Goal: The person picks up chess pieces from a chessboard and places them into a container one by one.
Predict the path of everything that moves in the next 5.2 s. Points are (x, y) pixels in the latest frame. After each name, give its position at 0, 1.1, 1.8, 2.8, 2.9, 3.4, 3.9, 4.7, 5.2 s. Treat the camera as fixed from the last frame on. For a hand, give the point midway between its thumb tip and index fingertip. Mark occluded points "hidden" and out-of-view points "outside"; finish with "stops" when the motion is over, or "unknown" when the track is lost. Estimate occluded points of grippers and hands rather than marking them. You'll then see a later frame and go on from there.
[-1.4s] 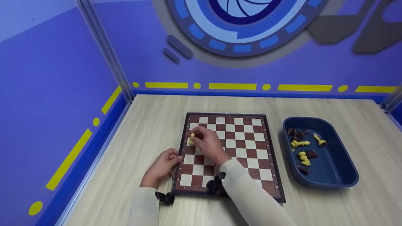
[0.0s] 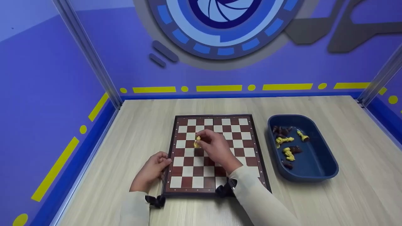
yellow chess pawn: (197, 143) (215, 144) (227, 142) (262, 127) (269, 125) (282, 126) (285, 129) (288, 135) (288, 144)
right hand: (198, 141) (216, 144) (229, 140) (266, 126) (272, 124) (286, 124) (288, 127) (291, 133) (292, 133)

